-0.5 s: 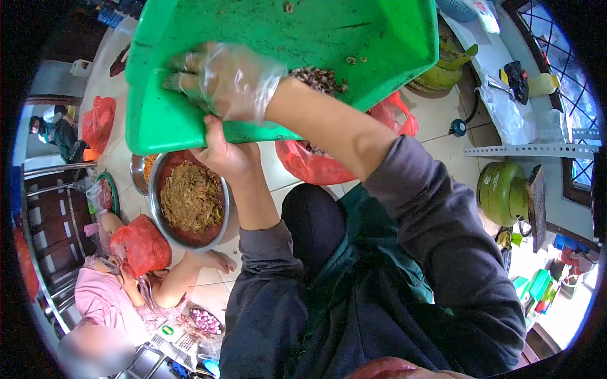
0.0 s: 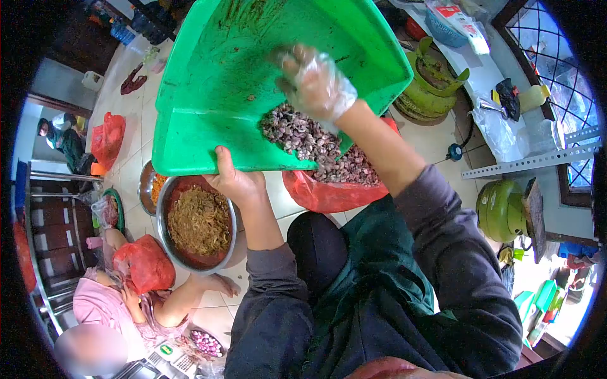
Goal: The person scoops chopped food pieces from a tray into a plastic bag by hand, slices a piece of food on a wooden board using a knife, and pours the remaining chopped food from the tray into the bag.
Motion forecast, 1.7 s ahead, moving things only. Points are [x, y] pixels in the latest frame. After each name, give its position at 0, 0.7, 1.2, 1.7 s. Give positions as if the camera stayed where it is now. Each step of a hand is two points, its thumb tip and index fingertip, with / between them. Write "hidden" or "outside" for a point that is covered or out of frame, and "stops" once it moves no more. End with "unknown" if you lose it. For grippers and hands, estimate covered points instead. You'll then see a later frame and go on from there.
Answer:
green plastic tray: [280, 81] [289, 96] stops
pile of chopped food pieces: [302, 135] [305, 132] [308, 131] [316, 134]
right hand: [285, 82]/[275, 62] [325, 156]/[314, 138] [353, 163]/[345, 151] [291, 141]/[279, 121]

